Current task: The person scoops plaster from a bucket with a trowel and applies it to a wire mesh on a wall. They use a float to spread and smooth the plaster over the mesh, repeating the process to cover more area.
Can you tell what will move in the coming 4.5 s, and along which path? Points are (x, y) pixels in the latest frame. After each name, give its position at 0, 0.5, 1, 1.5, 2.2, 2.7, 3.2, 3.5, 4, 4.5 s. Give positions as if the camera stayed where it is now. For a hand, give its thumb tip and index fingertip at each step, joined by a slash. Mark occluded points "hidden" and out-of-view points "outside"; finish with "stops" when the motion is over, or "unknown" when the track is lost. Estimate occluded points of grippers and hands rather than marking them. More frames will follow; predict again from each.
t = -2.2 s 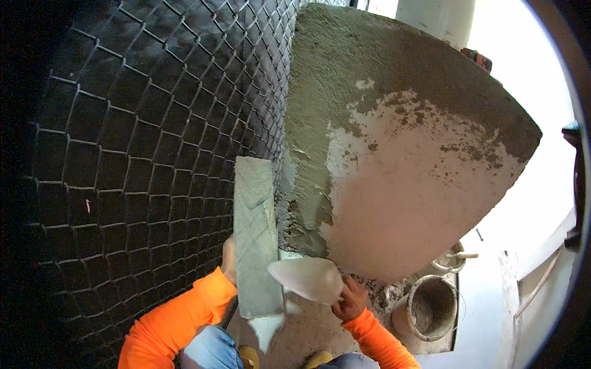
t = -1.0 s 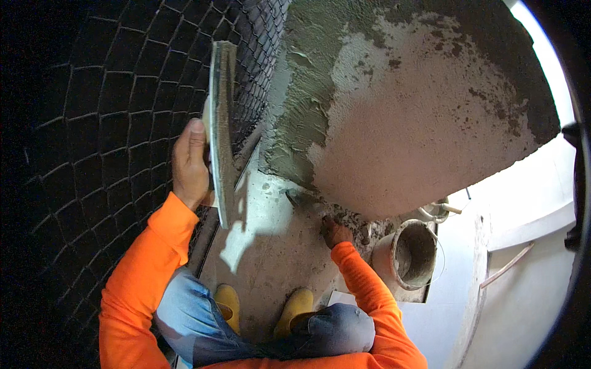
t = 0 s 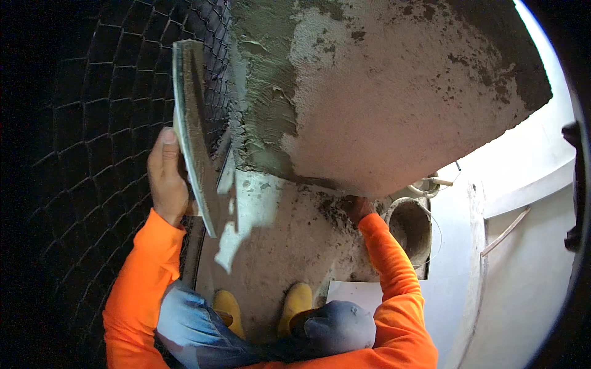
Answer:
rectangular plastering float with pale handle: (192, 138) (167, 171) (162, 177) (176, 170) (189, 180) (185, 193) (179, 191) (181, 187) (189, 190) (183, 193)
pointed steel trowel: (325, 189) (429, 229) (416, 216) (421, 231) (417, 233) (405, 240) (416, 226) (411, 233) (405, 243) (399, 252)
left hand: (169, 133)/(188, 127) (152, 159)/(142, 123) (144, 168)/(135, 129) (161, 154)/(150, 119) (182, 139)/(161, 111) (187, 143)/(168, 117) (184, 150)/(166, 128) (182, 153)/(165, 132) (181, 156)/(166, 136) (183, 158)/(165, 145)
right hand: (342, 204)/(347, 198) (438, 253)/(443, 250) (432, 222)/(434, 223) (433, 252)/(435, 253) (429, 246)/(430, 248) (426, 245)/(427, 251) (418, 234)/(420, 235) (420, 245)/(421, 247) (415, 234)/(416, 234) (410, 249)/(412, 248)

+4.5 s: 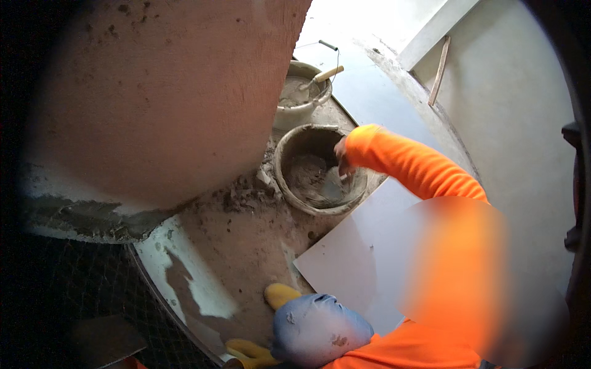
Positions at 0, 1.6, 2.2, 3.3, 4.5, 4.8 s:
rectangular plastering float with pale handle: (107, 341) (109, 346) (117, 363) (112, 349) (156, 287) (124, 293)
pointed steel trowel: (335, 182) (331, 190) (325, 197) (332, 184) (143, 217) (189, 237)
left hand: (83, 326)/(73, 326) (81, 344)/(68, 334) unknown
right hand: (344, 171)/(347, 166) (342, 186)/(346, 182) (335, 180)/(346, 180) (354, 178)/(354, 181) (194, 252)/(194, 240) (223, 251)/(212, 240)

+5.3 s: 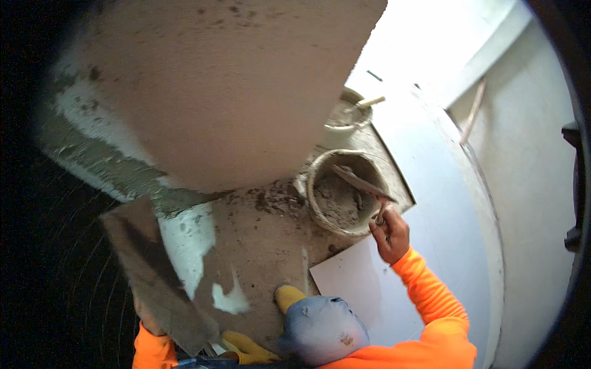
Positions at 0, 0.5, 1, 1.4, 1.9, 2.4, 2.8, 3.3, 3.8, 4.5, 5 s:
rectangular plastering float with pale handle: (155, 277) (111, 274) (103, 295) (48, 280) hidden hidden hidden hidden hidden hidden hidden
pointed steel trowel: (366, 186) (360, 195) (349, 207) (323, 192) (206, 239) (212, 208) (201, 207) (196, 204) (189, 191) (191, 214) (188, 219)
left hand: (154, 281)/(162, 266) (123, 291)/(119, 270) (92, 306)/(73, 283) unknown
right hand: (372, 222)/(378, 222) (374, 197)/(385, 195) (372, 218)/(384, 215) (345, 212)/(360, 210) (233, 232)/(243, 225) (239, 218)/(238, 205) (223, 218)/(218, 201) (220, 211)/(220, 198) (219, 213)/(215, 199) (208, 227)/(210, 211) (209, 231)/(208, 210)

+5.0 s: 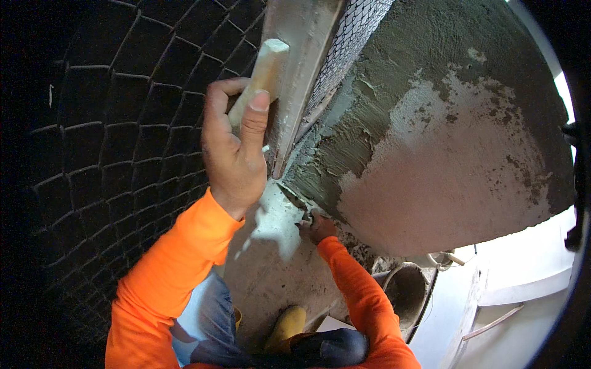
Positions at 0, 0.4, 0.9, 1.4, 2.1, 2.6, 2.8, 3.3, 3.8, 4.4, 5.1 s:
rectangular plastering float with pale handle: (291, 65) (285, 66) (288, 68) (273, 76) (231, 133) (254, 140) (255, 146) (282, 91) (320, 93) (283, 89) (279, 86)
pointed steel trowel: (295, 199) (302, 194) (305, 200) (306, 213) (395, 294) (384, 299) (389, 305) (363, 270) (330, 223) (327, 211) (326, 209)
left hand: (264, 95)/(253, 91) (257, 98)/(248, 93) (260, 100)/(252, 95) (248, 97)/(246, 94) (222, 112)/(207, 85) (248, 127)/(229, 78) (255, 140)/(229, 87) (265, 114)/(259, 101) (291, 111)/(279, 102) (263, 101)/(259, 98) (263, 102)/(259, 96)
right hand: (300, 223)/(313, 211) (306, 217)/(319, 204) (310, 223)/(321, 213) (316, 237)/(323, 230) (400, 312)/(399, 314) (392, 311)/(394, 315) (395, 322)/(395, 325) (374, 292)/(379, 294) (341, 244)/(347, 243) (336, 241)/(343, 236) (333, 236)/(342, 227)

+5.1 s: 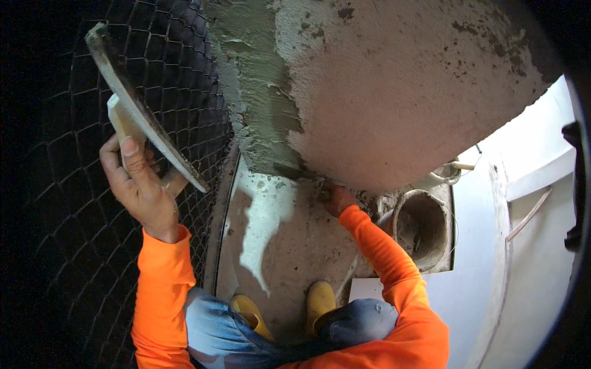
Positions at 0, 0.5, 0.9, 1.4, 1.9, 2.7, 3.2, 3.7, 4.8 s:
rectangular plastering float with pale handle: (137, 113) (144, 118) (145, 114) (141, 157) (145, 164) (137, 136) (129, 143) (137, 142) (131, 130)
pointed steel trowel: (303, 175) (326, 180) (315, 181) (387, 183) (408, 241) (328, 223) (324, 192) (335, 190) (319, 178)
left hand: (124, 141)/(132, 131) (128, 139)/(137, 129) (128, 137)/(137, 127) (117, 162)/(112, 141) (146, 161)/(107, 136) (102, 143)/(114, 129) (95, 153)/(110, 138) (105, 154)/(118, 141) (107, 152)/(121, 136)
right hand: (321, 199)/(327, 185) (335, 200)/(339, 191) (326, 199)/(331, 189) (410, 214)/(417, 210) (424, 248)/(429, 248) (356, 229)/(365, 233) (341, 214)/(343, 205) (348, 209)/(353, 197) (341, 199)/(342, 189)

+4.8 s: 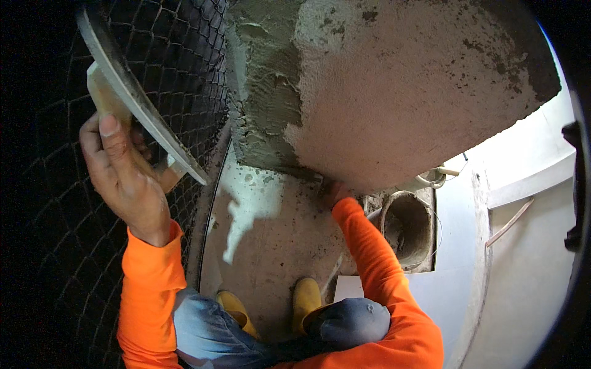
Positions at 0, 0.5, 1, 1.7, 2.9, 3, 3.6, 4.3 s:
rectangular plastering float with pale handle: (134, 101) (129, 103) (141, 87) (159, 138) (132, 80) (128, 79) (111, 81) (136, 81)
pointed steel trowel: (307, 174) (305, 175) (297, 169) (398, 241) (279, 162) (278, 165) (270, 158) (292, 146)
left hand: (105, 122)/(120, 109) (100, 125)/(116, 111) (116, 110)/(132, 103) (125, 126)/(112, 102) (121, 118)/(121, 116) (118, 119)/(118, 116) (100, 119)/(103, 115) (118, 118)/(119, 115)
right hand: (328, 196)/(329, 187) (323, 193)/(325, 187) (312, 188)/(320, 181) (412, 244)/(413, 246) (304, 179)/(312, 180) (305, 183)/(312, 181) (291, 177)/(299, 163) (304, 163)/(317, 160)

